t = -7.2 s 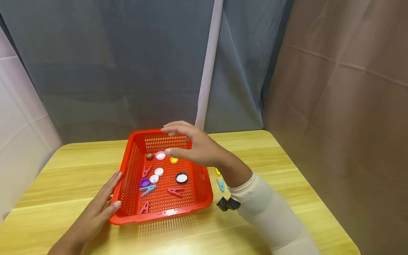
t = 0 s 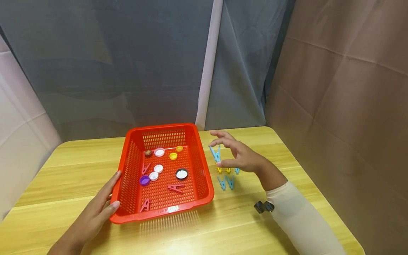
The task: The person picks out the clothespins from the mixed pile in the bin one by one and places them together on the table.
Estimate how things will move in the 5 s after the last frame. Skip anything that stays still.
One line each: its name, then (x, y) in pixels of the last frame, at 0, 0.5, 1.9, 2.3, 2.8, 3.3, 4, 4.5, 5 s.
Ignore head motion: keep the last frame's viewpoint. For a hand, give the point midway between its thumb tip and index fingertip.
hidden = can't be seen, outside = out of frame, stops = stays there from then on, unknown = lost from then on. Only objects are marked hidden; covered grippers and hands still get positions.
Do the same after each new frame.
light blue clothespin: (216, 154) (230, 158) (240, 174) (239, 177) (239, 180) stops
right hand: (205, 155) (218, 160) (230, 173) (229, 177) (228, 180) (228, 181) (229, 180) (230, 177) (230, 167)

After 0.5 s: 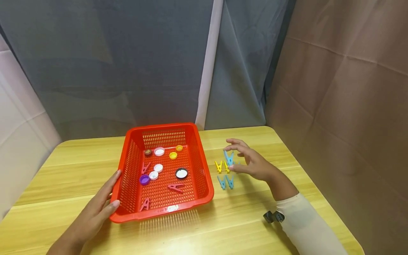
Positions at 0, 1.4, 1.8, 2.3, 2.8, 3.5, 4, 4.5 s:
light blue clothespin: (229, 158) (240, 173) (239, 177) (239, 179) stops
right hand: (218, 159) (230, 172) (228, 176) (228, 179) (228, 180) (229, 180) (229, 176) (229, 166)

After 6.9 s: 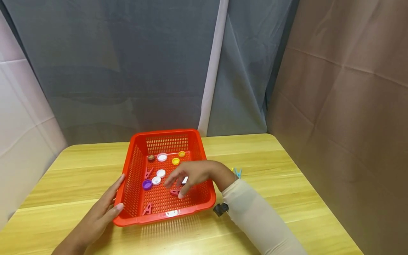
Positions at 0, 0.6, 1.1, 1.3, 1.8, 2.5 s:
pink clothespin: (176, 193) (176, 193) (176, 193) (178, 194) (177, 188) (171, 177)
right hand: (164, 192) (167, 197) (169, 202) (169, 202) (169, 193) (163, 181)

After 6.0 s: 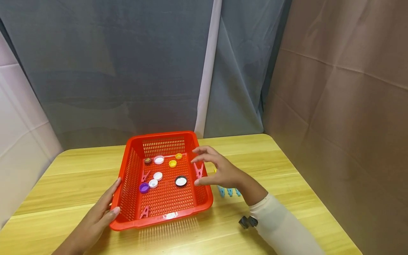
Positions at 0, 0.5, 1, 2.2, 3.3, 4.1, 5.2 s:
pink clothespin: (199, 171) (214, 177) (227, 186) (226, 201) (224, 205) stops
right hand: (185, 173) (200, 179) (213, 187) (214, 203) (213, 205) (213, 203) (207, 179)

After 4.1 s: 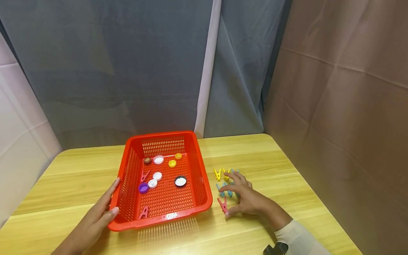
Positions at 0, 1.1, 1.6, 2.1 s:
right hand: (213, 203) (207, 180) (177, 175) (156, 164)

